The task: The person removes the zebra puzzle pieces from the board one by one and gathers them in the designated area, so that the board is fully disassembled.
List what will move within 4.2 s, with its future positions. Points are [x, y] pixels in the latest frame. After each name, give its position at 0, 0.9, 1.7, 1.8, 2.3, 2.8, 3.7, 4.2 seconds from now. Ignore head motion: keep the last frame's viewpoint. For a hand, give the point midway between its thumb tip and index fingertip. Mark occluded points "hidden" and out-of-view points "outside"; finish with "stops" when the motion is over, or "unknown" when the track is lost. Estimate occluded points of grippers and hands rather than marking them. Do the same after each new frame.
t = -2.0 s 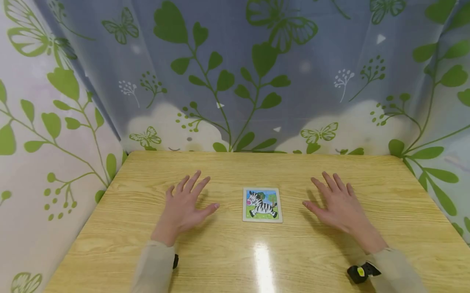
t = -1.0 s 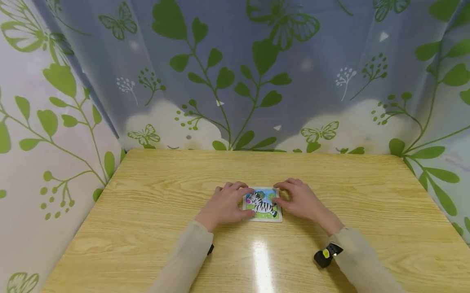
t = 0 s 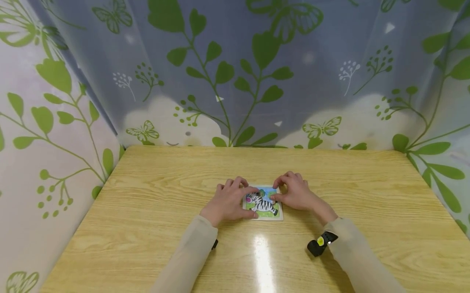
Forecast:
blue and green corner puzzle piece: [272, 193] [273, 191] [283, 188] [288, 187] [304, 187] [307, 185] stops
right hand: [272, 191] [271, 190] [285, 185] [289, 184] [304, 183] [307, 181] [290, 189] [275, 196]

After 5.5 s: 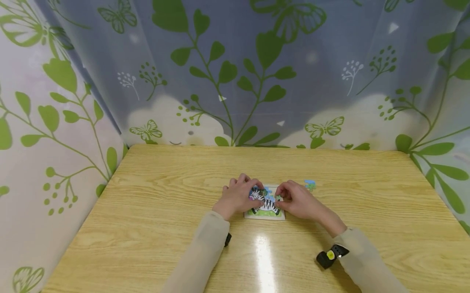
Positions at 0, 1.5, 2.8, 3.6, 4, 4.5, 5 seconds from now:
blue puzzle piece with zebra rump: [275, 202] [280, 197] [325, 190] [324, 185] stops
left hand: [262, 193] [266, 198] [263, 203] stops
right hand: [275, 197] [282, 191] [325, 184] [317, 182] [295, 191] [277, 202] [273, 206]

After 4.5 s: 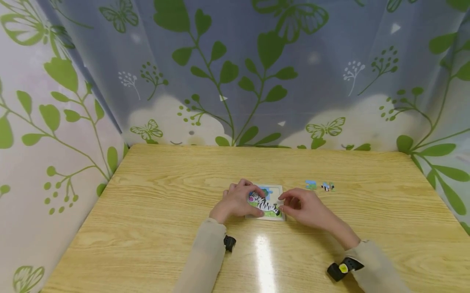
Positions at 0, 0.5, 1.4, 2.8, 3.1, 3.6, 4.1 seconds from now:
corner puzzle piece with zebra hind leg: [278, 212] [278, 210] [278, 208] [289, 204] [301, 200] [322, 198] [338, 194]
right hand: [278, 202] [274, 207] [273, 206] [289, 198] [300, 194] [320, 192] [335, 188]

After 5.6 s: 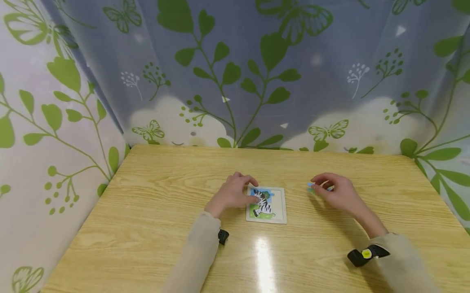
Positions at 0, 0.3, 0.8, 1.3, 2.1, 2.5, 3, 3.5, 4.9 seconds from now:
blue puzzle piece with tree and mane: [266, 195] [266, 195] [266, 195] [266, 195] [266, 194] [266, 193] [272, 193] [291, 195] [317, 201]
left hand: [257, 191] [257, 193] [258, 194] [259, 195] [258, 194] [258, 194] [258, 194] [259, 198] [260, 205]
right hand: [308, 182] [295, 185] [276, 192] [272, 193] [272, 192] [270, 189] [277, 189] [295, 192] [315, 196]

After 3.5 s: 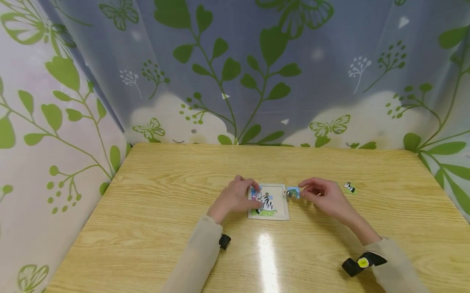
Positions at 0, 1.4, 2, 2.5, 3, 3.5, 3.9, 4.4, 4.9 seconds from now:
blue puzzle piece with tree and mane: [292, 192] [317, 198] stops
right hand: [296, 189] [316, 192] [282, 192] [271, 194] [267, 195] [266, 195] [266, 195] [267, 194] [275, 188]

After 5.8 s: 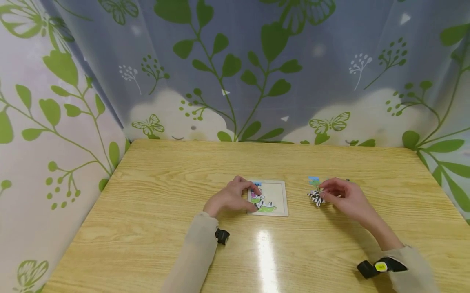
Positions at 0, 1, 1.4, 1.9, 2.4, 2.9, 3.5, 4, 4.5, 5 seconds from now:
zebra-striped puzzle piece: [316, 197] [334, 197] stops
puzzle piece with grass and zebra belly: [267, 208] [267, 208] [267, 208] [267, 208] [267, 208] [267, 208] [266, 208] [266, 207] [268, 205] [284, 200]
right hand: [316, 189] [330, 190] [331, 189] [311, 191] [289, 194] [272, 199] [268, 203] [268, 203] [271, 201] [286, 194]

